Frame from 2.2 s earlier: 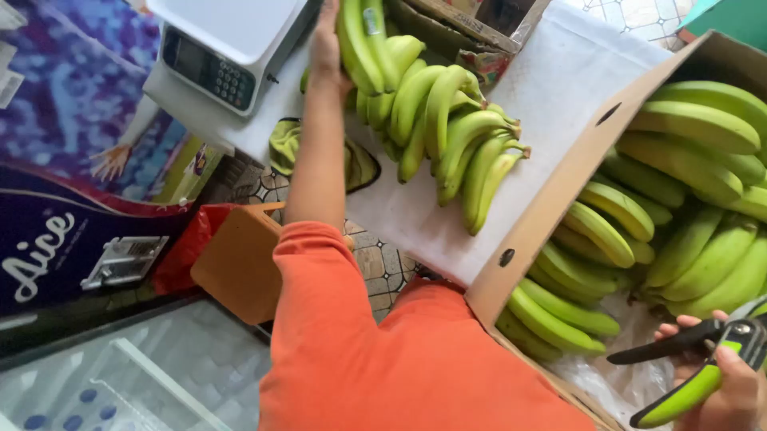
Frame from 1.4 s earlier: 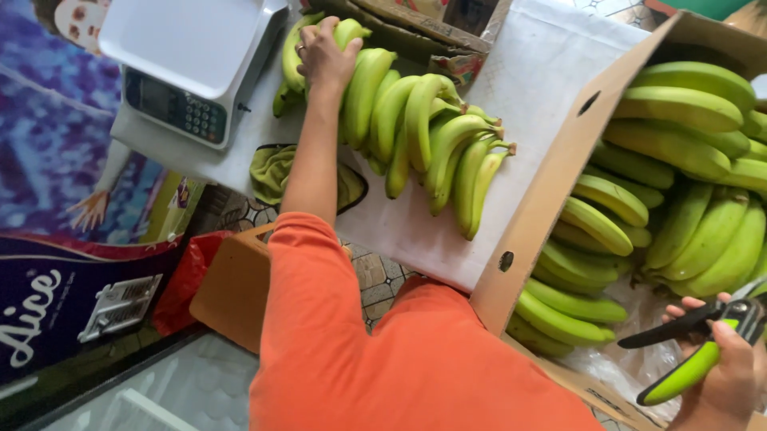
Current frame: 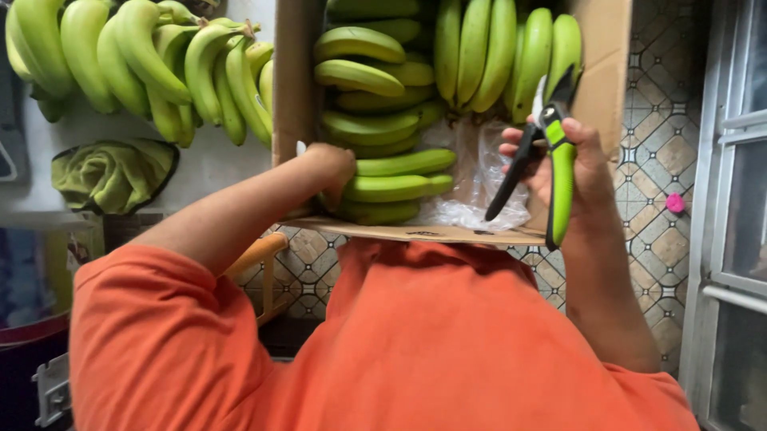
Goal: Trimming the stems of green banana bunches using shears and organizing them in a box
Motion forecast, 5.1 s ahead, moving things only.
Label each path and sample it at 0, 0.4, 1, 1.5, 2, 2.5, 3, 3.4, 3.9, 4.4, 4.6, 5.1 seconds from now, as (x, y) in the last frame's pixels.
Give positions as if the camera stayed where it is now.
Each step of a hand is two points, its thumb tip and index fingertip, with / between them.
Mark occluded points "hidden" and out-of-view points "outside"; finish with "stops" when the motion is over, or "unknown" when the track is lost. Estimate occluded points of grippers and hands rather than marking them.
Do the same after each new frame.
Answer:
green and black pruning shears: (545, 144) (544, 138) (563, 134) (561, 134) (536, 139) (529, 135) (534, 131) (512, 124) (476, 129) (458, 145) (458, 151) (471, 174)
green banana bunch: (389, 184) (385, 185) (450, 137) (441, 101) (441, 113) (440, 120) outside outside (475, 0) (449, 33) stops
left hand: (339, 199)/(343, 172) (332, 199)/(338, 176) (448, 112)/(447, 93) (445, 29)/outside (469, 90)/(443, 65) (455, 118)/(454, 84) (477, 36)/outside (449, 46)/(469, 15) (437, 73)/(444, 31) (405, 114)/(367, 51) (376, 66)/(404, 126) (425, 73)/(408, 85)
right hand: (571, 124)/(530, 115) (569, 122)/(520, 114) (583, 127)/(541, 115) (580, 127)/(538, 112) (566, 136)/(509, 107) (566, 141)/(487, 117) (551, 153)/(499, 126) (524, 134)/(480, 120) (486, 133)/(449, 121) (468, 143)/(431, 138) (468, 155)/(428, 146) (483, 173)/(445, 174)

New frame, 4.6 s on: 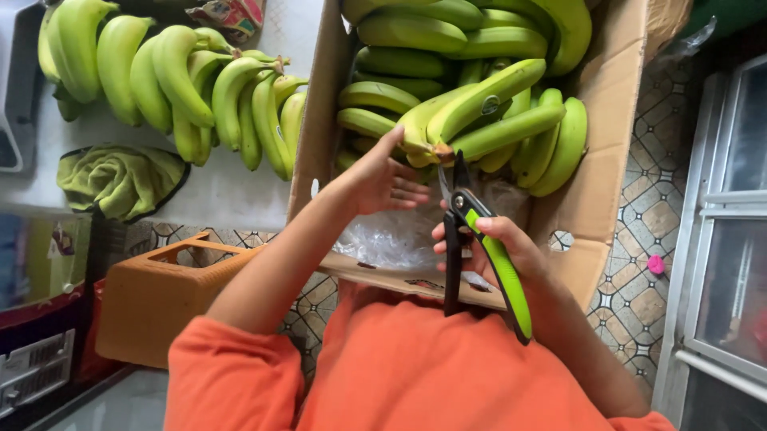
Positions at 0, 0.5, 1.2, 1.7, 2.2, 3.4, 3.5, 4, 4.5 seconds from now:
green and black pruning shears: (471, 218) (479, 239) (466, 223) (468, 215) (471, 216) (477, 218) (477, 216) (469, 214) (471, 214)
green banana bunch: (477, 114) (474, 113) (478, 84) (475, 77) (480, 78) (484, 81) (483, 81) (482, 76) (473, 72)
left hand: (403, 125)/(417, 176) (447, 138)/(428, 141) (441, 108)/(428, 95) (443, 112)/(427, 92) (444, 118)/(428, 90) (446, 130)/(431, 88) (447, 132)/(430, 86) (446, 131)/(424, 77) (436, 115)/(416, 78)
right hand: (481, 225)/(442, 206) (491, 240)/(455, 234) (471, 222)/(441, 216) (470, 215)/(444, 213) (471, 219)/(448, 221) (478, 223)/(451, 216) (478, 220)/(448, 214) (469, 221)/(446, 218) (468, 213)/(459, 228)

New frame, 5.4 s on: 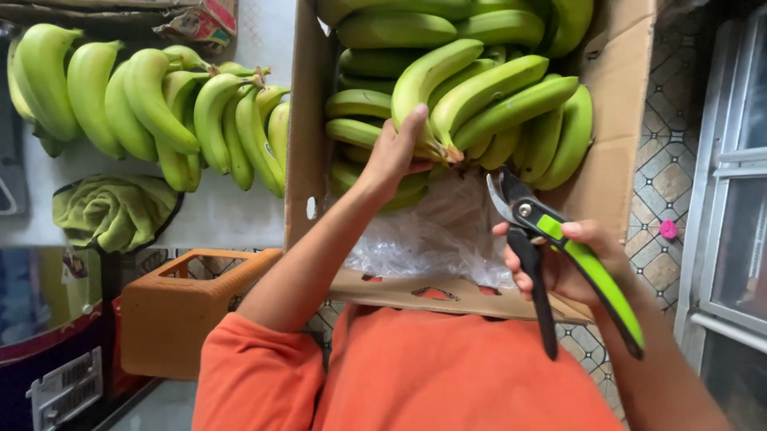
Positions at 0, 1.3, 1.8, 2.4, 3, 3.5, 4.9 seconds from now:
green and black pruning shears: (539, 230) (510, 214) (495, 198) (480, 196) (482, 190) (487, 185) (471, 201)
green banana bunch: (461, 96) (448, 147) (434, 143) (425, 146) (420, 154) (419, 147) (348, 190)
left hand: (421, 107)/(423, 117) (451, 169)/(439, 118) (446, 173)/(439, 113) (434, 170)/(422, 125) (423, 171)/(424, 133) (435, 169)/(423, 128) (338, 212)/(355, 159)
right hand: (566, 230)/(498, 232) (531, 244)/(476, 204) (512, 219)/(459, 192) (489, 223)/(452, 190) (500, 199)/(454, 188) (503, 196)/(461, 191) (478, 213)/(438, 184)

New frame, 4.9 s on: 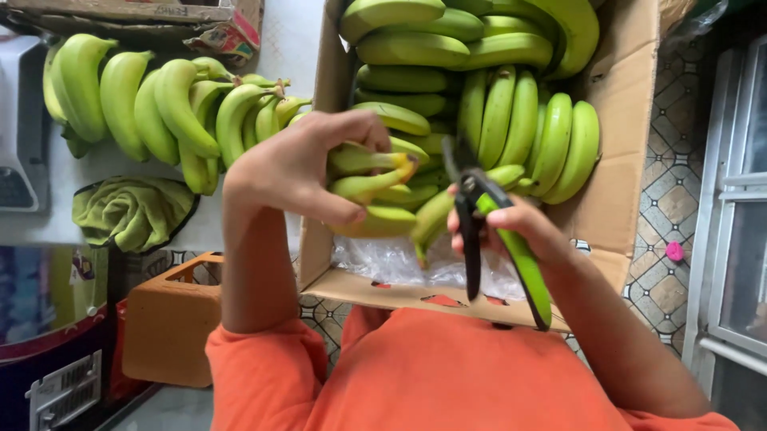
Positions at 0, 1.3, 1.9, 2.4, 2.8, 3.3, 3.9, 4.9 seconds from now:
green and black pruning shears: (483, 210) (515, 209) (546, 214) (546, 218) (546, 218) (544, 221) (519, 211) (458, 203)
green banana bunch: (369, 192) (443, 182) (418, 196) (416, 213) (418, 212) (410, 210) (402, 189) (99, 75)
left hand: (359, 213)/(377, 163) (436, 117)/(473, 139) (441, 144)/(435, 168) (451, 153)/(433, 172) (452, 154)/(437, 174) (452, 155)/(439, 173) (408, 132)/(431, 152) (118, 64)/(84, 50)
right hand: (491, 221)/(451, 193) (511, 217)/(476, 192) (528, 249)/(515, 191) (526, 247)/(515, 195) (527, 247)/(515, 197) (521, 237)/(513, 235) (512, 230)/(495, 186) (453, 213)/(447, 175)

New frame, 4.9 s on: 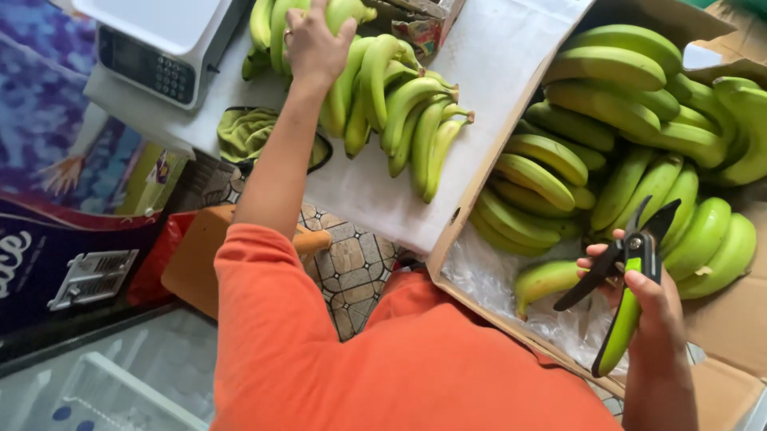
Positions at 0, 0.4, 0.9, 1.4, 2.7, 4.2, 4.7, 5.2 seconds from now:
green and black pruning shears: (629, 266) (626, 263) (666, 283) (724, 325) (735, 337) (721, 334) (736, 332) (712, 312)
green banana bunch: (330, 24) (306, 35) (333, 64) stops
green banana pair with sticker: (551, 280) (551, 280) (551, 280) (568, 272) (578, 236) (611, 239) (619, 241) (607, 223)
left hand: (348, 21)/outside (363, 36)/(344, 19) (459, 57)/(444, 66) (534, 312)/(516, 277) (640, 216)/(600, 189) (637, 265)/(630, 210) (683, 219)/(652, 209) (678, 232)/(648, 191)
right hand: (631, 274)/(617, 235) (624, 272)/(613, 235) (672, 292)/(651, 249) (736, 340)/(709, 287) (741, 349)/(711, 302) (722, 341)/(715, 299) (739, 335)/(728, 297) (710, 333)/(700, 267)

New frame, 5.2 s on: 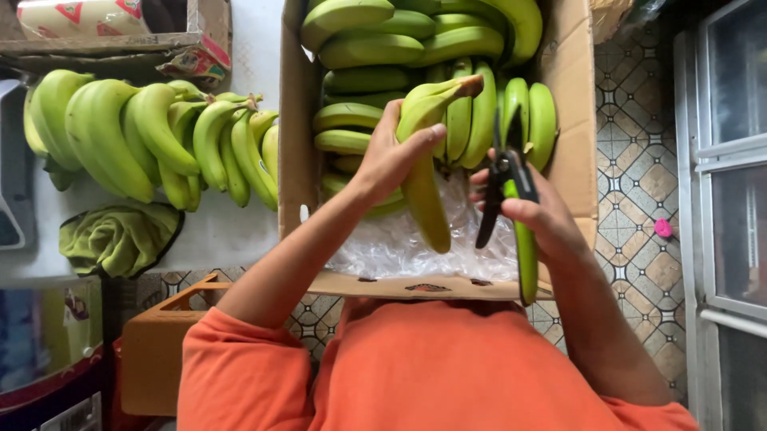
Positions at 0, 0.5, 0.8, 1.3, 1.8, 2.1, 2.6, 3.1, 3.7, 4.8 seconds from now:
green and black pruning shears: (508, 186) (476, 174) (478, 178) (482, 177) (490, 180) (490, 181) (501, 166) (490, 171) (483, 172) (483, 168)
green banana pair with sticker: (424, 150) (414, 125) (419, 127) (424, 134) (432, 139) (432, 141) (404, 157) (394, 170) (295, 86) (213, 117)
left hand: (446, 133)/(424, 107) (427, 155)/(397, 87) (436, 157)/(402, 89) (437, 167)/(407, 98) (444, 173)/(419, 105) (443, 171)/(418, 105) (409, 133)/(409, 94) (363, 106)/(419, 97) (221, 77)/(245, 50) (245, 114)/(183, 101)
right hand: (504, 207)/(491, 150) (468, 197)/(456, 144) (475, 201)/(458, 146) (475, 202)/(455, 157) (484, 206)/(462, 164) (482, 208)/(462, 177) (501, 186)/(475, 144) (490, 186)/(469, 145) (491, 185)/(463, 153) (503, 163)/(452, 154)

